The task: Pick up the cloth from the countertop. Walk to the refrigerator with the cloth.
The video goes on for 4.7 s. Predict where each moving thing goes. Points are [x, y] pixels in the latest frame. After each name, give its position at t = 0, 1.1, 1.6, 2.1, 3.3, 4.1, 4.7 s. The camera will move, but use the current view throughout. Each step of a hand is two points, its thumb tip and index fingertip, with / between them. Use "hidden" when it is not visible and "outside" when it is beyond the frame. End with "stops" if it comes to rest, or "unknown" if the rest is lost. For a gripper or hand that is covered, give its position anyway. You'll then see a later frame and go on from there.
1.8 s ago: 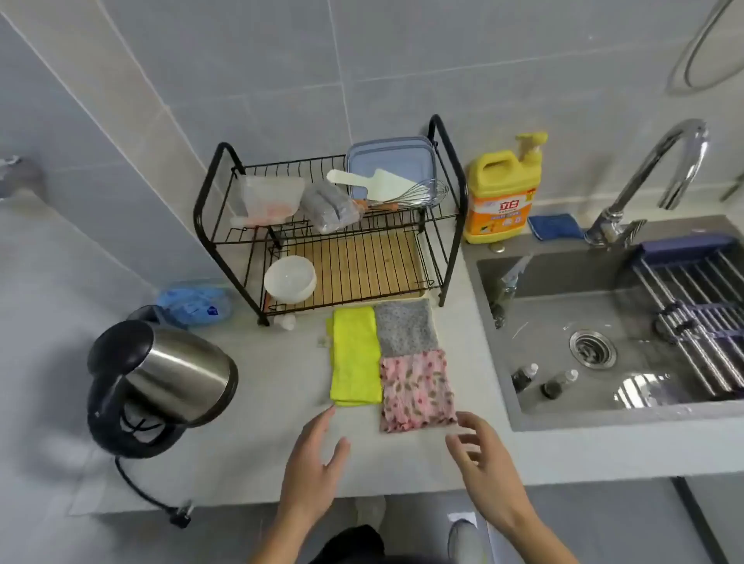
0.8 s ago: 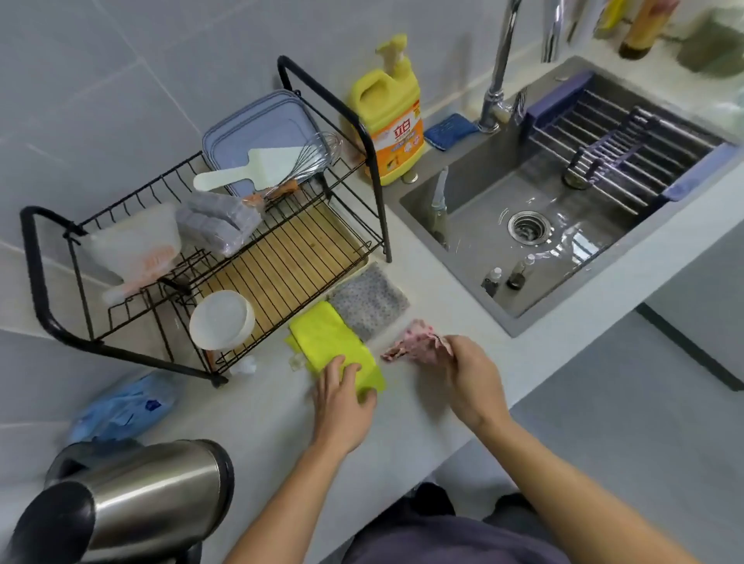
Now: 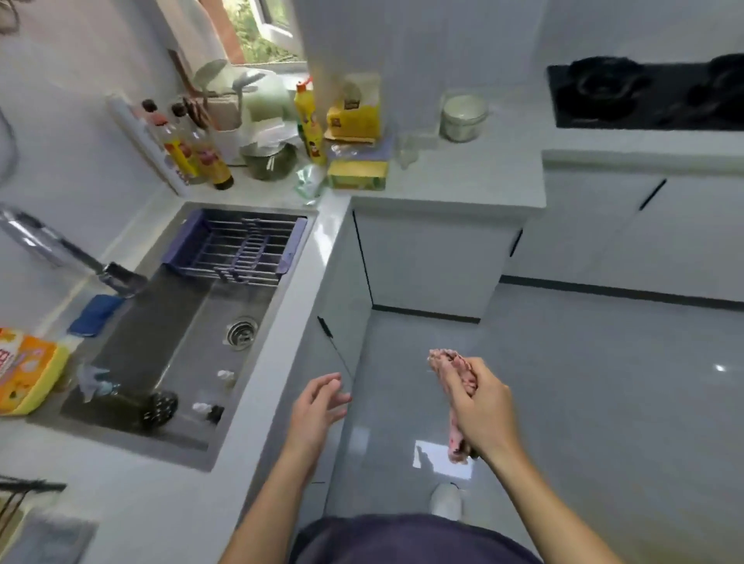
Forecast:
pink floral cloth: [458, 401] [645, 268] outside outside outside hidden hidden
left hand: [334, 387]/[342, 382] [566, 224]/[570, 227] outside outside outside unknown
right hand: [447, 361]/[453, 384] [662, 265]/[651, 269] outside outside outside unknown

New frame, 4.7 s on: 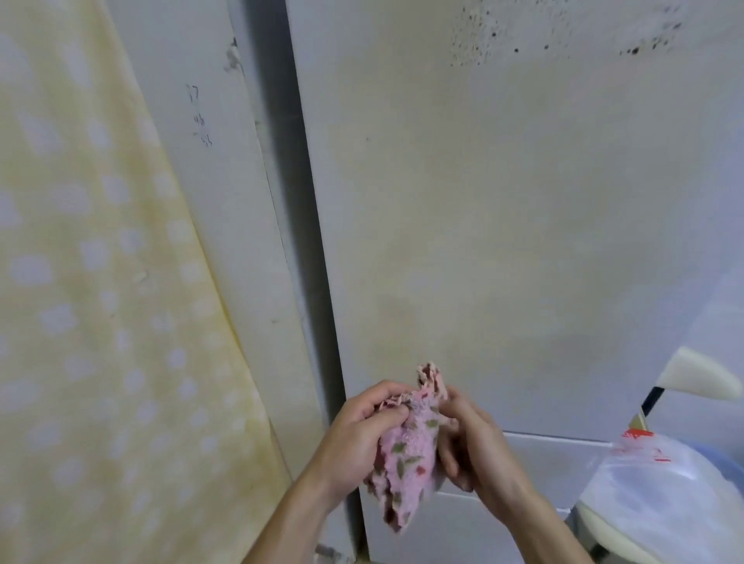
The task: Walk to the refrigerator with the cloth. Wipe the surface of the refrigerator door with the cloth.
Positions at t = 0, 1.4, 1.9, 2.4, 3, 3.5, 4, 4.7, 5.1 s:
pink floral cloth: [409, 451] [388, 126] [372, 90] [365, 58] outside outside outside outside [458, 27]
left hand: [405, 407]/[422, 398] [243, 61]/outside [242, 61]/outside [241, 59]/outside [220, 1]/outside outside outside [315, 7]/outside [345, 2]/outside
right hand: [439, 404]/[419, 416] [360, 134]/[352, 87] [335, 59]/[345, 5] [340, 73]/outside [305, 27]/outside outside outside outside [432, 53]/outside

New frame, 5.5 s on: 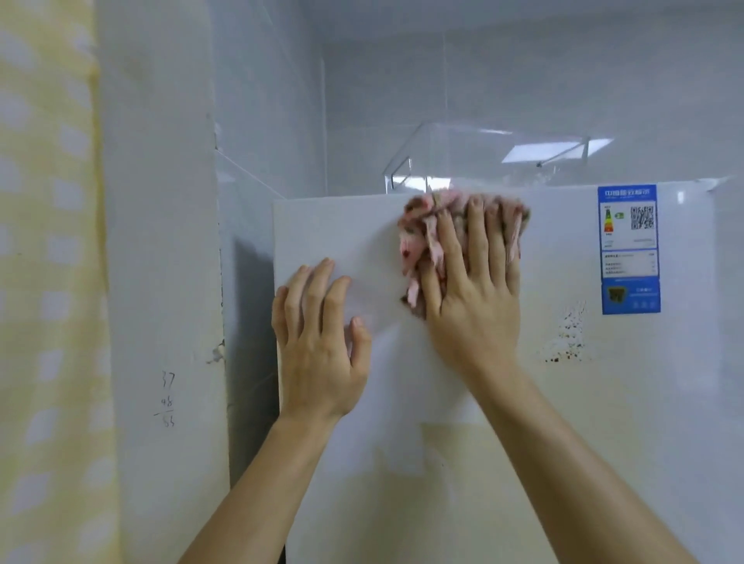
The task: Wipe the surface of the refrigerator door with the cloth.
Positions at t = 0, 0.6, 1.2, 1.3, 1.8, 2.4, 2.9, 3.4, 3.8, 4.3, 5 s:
pink floral cloth: [460, 244] [513, 235] [553, 306] [565, 250] [594, 352] [641, 349] [681, 242] [669, 277] [568, 393] [513, 324] [403, 389]
left hand: [350, 316]/[340, 277] [390, 316]/[375, 276] [429, 321]/[428, 278] [435, 319]/[436, 279] [468, 315]/[473, 283] [486, 315]/[500, 279] [492, 313]/[499, 276] [428, 314]/[438, 271] [405, 330]/[409, 284] [399, 336]/[400, 287] [342, 346]/[343, 296]
right hand: [433, 258]/[456, 213] [482, 247]/[506, 197] [523, 318]/[542, 267] [534, 262]/[553, 211] [579, 362]/[583, 317] [637, 359]/[636, 316] [666, 263]/[694, 216] [654, 286]/[665, 257] [566, 406]/[561, 385] [533, 326]/[520, 313] [419, 386]/[409, 385]

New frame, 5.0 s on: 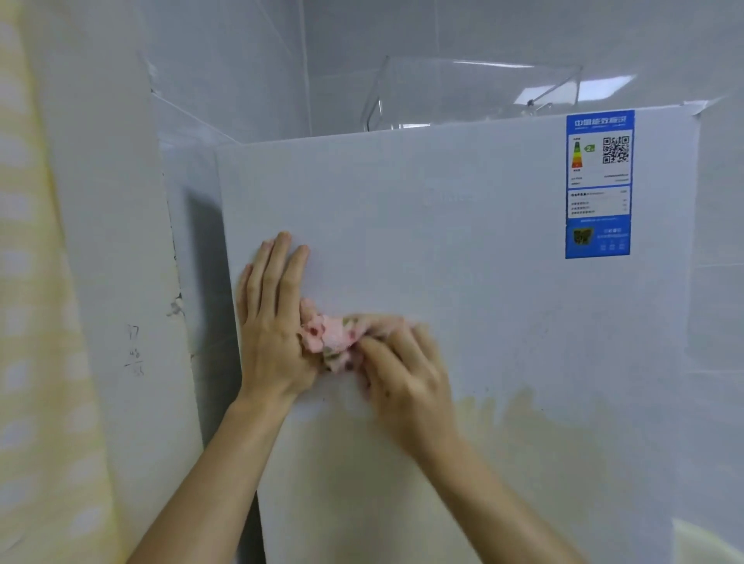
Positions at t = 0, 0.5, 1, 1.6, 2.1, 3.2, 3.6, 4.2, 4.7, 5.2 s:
pink floral cloth: [355, 340] [350, 221] [388, 234] [293, 317] [264, 338] [339, 368] [433, 239] [501, 245] [558, 218] [569, 322]
left hand: [297, 298]/[294, 248] [265, 309]/[265, 259] [253, 308]/[260, 263] [242, 310]/[238, 263] [232, 335]/[223, 279] [275, 316]/[264, 264] [301, 317]/[303, 260] [336, 312]/[328, 248] [384, 311]/[386, 251] [442, 314]/[454, 251]
right hand: [369, 336]/[362, 336] [376, 231]/[370, 218] [411, 240]/[405, 229] [313, 305]/[303, 304] [286, 345]/[280, 336] [365, 373]/[344, 356] [451, 260]/[442, 229] [498, 271]/[507, 230] [565, 235]/[568, 202] [587, 331]/[579, 289]

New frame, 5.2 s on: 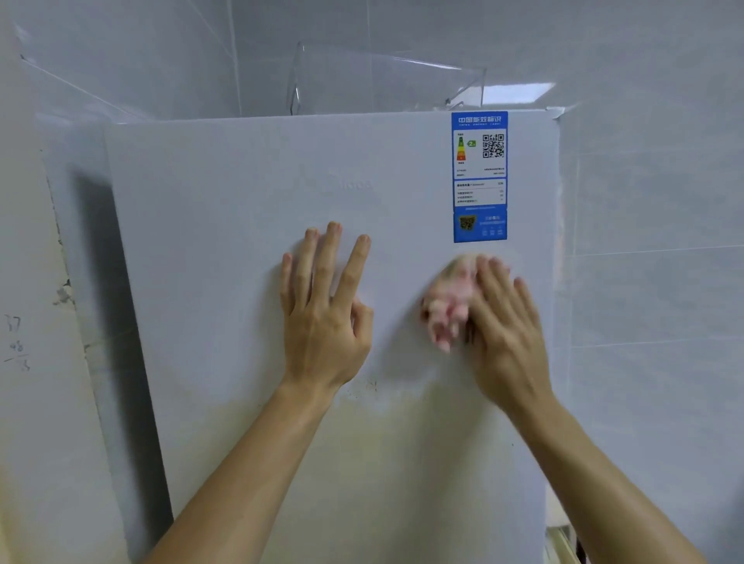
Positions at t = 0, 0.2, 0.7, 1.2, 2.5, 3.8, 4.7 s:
pink floral cloth: [460, 300] [495, 224] [519, 234] [507, 367] [441, 346] [262, 298] [182, 341]
left hand: [345, 295]/[353, 235] [360, 292]/[363, 235] [376, 293]/[379, 234] [381, 301]/[386, 242] [343, 315]/[340, 261] [179, 322]/[178, 276] [123, 349]/[134, 293]
right hand: [475, 308]/[468, 270] [497, 244]/[493, 215] [527, 249]/[519, 239] [517, 375]/[508, 351] [466, 348]/[458, 346] [295, 294]/[289, 307] [214, 332]/[216, 341]

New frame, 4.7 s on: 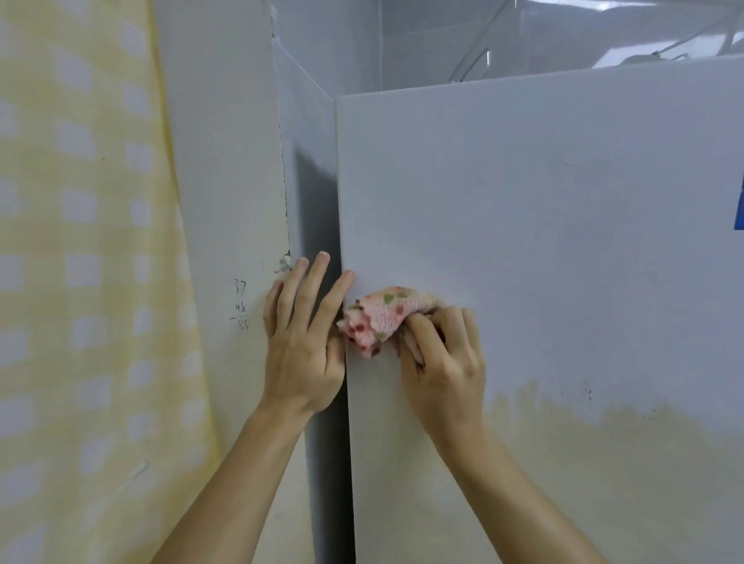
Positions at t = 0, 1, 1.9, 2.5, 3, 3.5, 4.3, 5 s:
pink floral cloth: [386, 320] [342, 360] [391, 375] [445, 355] [504, 310] [513, 394] [599, 318] [661, 348]
left hand: [329, 322]/[342, 268] [289, 330]/[290, 283] [316, 333]/[308, 287] [359, 350]/[364, 302] [379, 349]/[389, 299] [414, 357]/[408, 303] [472, 359]/[474, 305] [516, 367]/[520, 310]
right hand: [419, 314]/[416, 323] [370, 355]/[362, 360] [420, 373]/[415, 384] [482, 355]/[473, 368] [541, 314]/[533, 318] [547, 388]/[531, 385] [641, 316]/[627, 319] [712, 351]/[688, 367]

